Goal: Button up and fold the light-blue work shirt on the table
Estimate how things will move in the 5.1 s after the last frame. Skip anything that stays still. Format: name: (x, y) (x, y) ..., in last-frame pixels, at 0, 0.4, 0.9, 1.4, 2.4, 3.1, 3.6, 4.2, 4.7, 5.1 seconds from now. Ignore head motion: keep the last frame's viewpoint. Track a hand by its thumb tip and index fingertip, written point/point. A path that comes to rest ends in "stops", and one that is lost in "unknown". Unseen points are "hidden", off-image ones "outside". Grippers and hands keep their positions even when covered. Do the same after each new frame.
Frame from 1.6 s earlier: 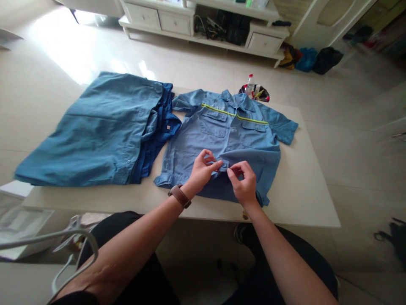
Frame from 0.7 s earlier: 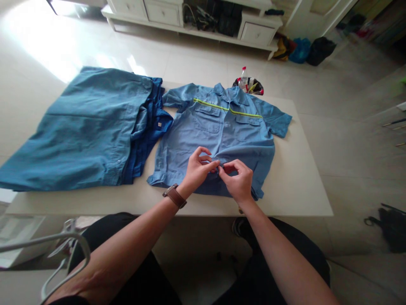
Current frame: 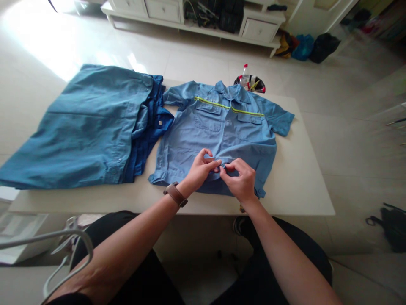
light-blue short-sleeved work shirt with yellow stripe: (223, 136) (223, 136) (223, 136) (223, 137) (226, 147) (225, 145) (222, 144) stops
left hand: (223, 162)/(211, 156) (223, 161)/(213, 157) (226, 170)/(218, 163) (211, 179)/(217, 169) (222, 183)/(225, 180) (224, 178)/(227, 179) (221, 176)/(226, 172) (221, 175)/(226, 172) (226, 172)/(218, 165) (225, 172)/(216, 164)
right hand: (223, 167)/(225, 173) (222, 166)/(224, 171) (233, 159)/(231, 160) (225, 174)/(221, 170) (240, 182)/(237, 177) (231, 179)/(226, 170) (227, 175)/(225, 167) (228, 175)/(226, 168) (226, 174)/(222, 169) (226, 172)/(225, 176)

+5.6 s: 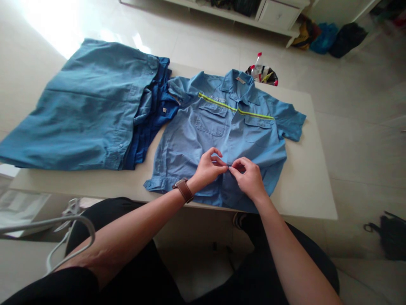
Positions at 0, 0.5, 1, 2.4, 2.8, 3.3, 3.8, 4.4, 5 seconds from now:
left hand: (229, 169)/(221, 158) (231, 166)/(227, 168) (230, 162)/(225, 163) (232, 162)/(226, 158) (227, 164)/(230, 161) (231, 163)/(229, 162) (232, 166)/(230, 163) (229, 168)/(225, 172) (225, 167)/(220, 169)

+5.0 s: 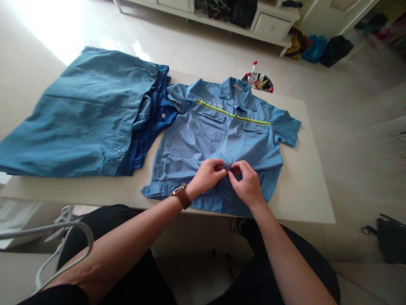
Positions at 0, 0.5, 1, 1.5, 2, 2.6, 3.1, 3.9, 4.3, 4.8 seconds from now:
light-blue short-sleeved work shirt with yellow stripe: (226, 144) (225, 143) (225, 143) (225, 143) (225, 144) (225, 143) (225, 143) (226, 144) (226, 148) (225, 155)
left hand: (224, 172)/(219, 175) (224, 172)/(222, 174) (230, 168)/(225, 176) (226, 168)/(219, 176) (227, 170)/(222, 178) (229, 170)/(227, 175) (229, 173)/(222, 176) (221, 172)/(224, 169) (213, 192)/(222, 175) (214, 185)/(221, 173)
right hand: (230, 171)/(231, 172) (229, 171)/(233, 171) (231, 171)/(229, 163) (231, 168)/(232, 165) (233, 168)/(232, 172) (231, 165)/(234, 169) (229, 167)/(232, 170) (234, 168)/(234, 172) (225, 173)/(221, 167) (225, 177)/(225, 174)

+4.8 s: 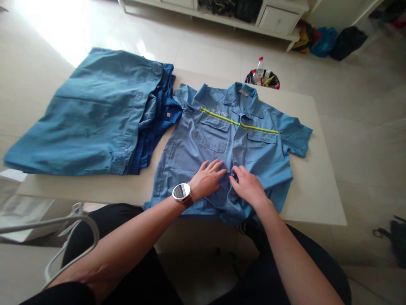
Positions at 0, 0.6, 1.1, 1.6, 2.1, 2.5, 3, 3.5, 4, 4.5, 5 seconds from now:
light-blue short-sleeved work shirt with yellow stripe: (231, 154) (233, 155) (234, 161) (234, 164) (237, 165) (238, 166) (236, 164) stops
left hand: (219, 185)/(226, 172) (223, 187)/(231, 173) (216, 207)/(223, 174) (231, 195)/(230, 181) (236, 184)/(239, 185) (239, 181)/(242, 182) (236, 176)/(239, 177) (234, 175)/(238, 175) (237, 175)/(233, 170) (237, 172)/(232, 168) (232, 177)/(229, 170)
right hand: (231, 176)/(231, 174) (253, 176)/(248, 172) (249, 185)/(245, 188) (248, 187)/(240, 176) (250, 184)/(242, 172) (249, 181)/(249, 170) (246, 170)/(245, 161) (240, 177)/(239, 165) (238, 176)/(235, 167) (239, 173)/(238, 176) (235, 174)/(235, 175)

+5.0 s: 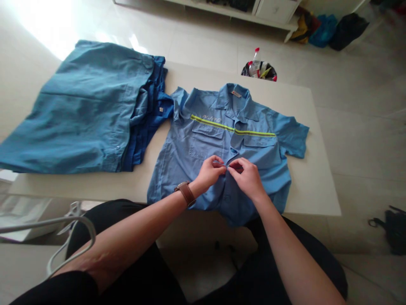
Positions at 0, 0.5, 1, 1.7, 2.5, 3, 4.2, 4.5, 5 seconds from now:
left hand: (227, 171)/(223, 164) (233, 167)/(225, 165) (233, 165)/(226, 168) (231, 167)/(223, 168) (231, 165)/(225, 168) (227, 164)/(226, 165) (232, 170)/(229, 164) (232, 172)/(232, 164) (232, 180)/(237, 176)
right hand: (229, 168)/(229, 169) (230, 170)/(229, 170) (229, 170)/(229, 170) (230, 170)/(229, 172) (230, 169)/(230, 171) (230, 167)/(229, 172) (233, 164)/(234, 169) (233, 165)/(235, 169) (241, 165)/(243, 162)

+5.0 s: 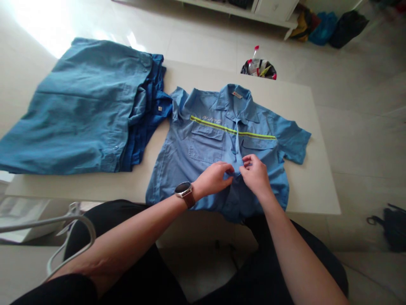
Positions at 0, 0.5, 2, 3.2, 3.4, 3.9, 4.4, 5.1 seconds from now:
light-blue short-sleeved work shirt with yellow stripe: (228, 158) (229, 164) (227, 171) stops
left hand: (232, 179)/(237, 176) (223, 184)/(230, 172) (224, 179)/(230, 170) (227, 170)/(231, 173) (229, 170)/(231, 172) (229, 168)/(229, 168) (229, 167)/(228, 167) (227, 173)/(230, 169)
right hand: (241, 165)/(243, 161) (244, 171)/(236, 157) (233, 171)/(231, 172) (235, 171)/(231, 164) (235, 170)/(230, 163) (232, 168)/(231, 163) (233, 164)/(239, 161) (233, 167)/(239, 164)

